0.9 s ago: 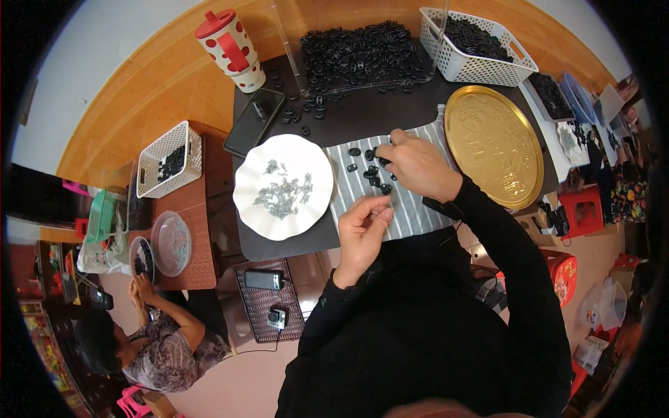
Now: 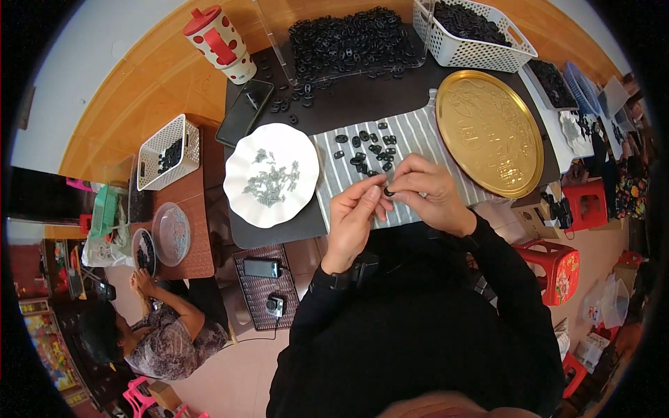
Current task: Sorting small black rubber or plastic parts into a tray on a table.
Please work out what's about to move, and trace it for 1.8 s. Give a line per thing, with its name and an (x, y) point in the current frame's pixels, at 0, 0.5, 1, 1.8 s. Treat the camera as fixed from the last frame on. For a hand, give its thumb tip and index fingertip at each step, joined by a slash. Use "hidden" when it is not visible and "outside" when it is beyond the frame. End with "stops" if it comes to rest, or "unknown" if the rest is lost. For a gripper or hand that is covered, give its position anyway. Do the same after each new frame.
left hand: (378, 191)/(385, 177) (383, 197)/(385, 180) (388, 199)/(387, 186) (396, 194)/(396, 179)
right hand: (397, 196)/(393, 189) (436, 180)/(433, 172) (424, 174)/(425, 172) (413, 186)/(409, 179)

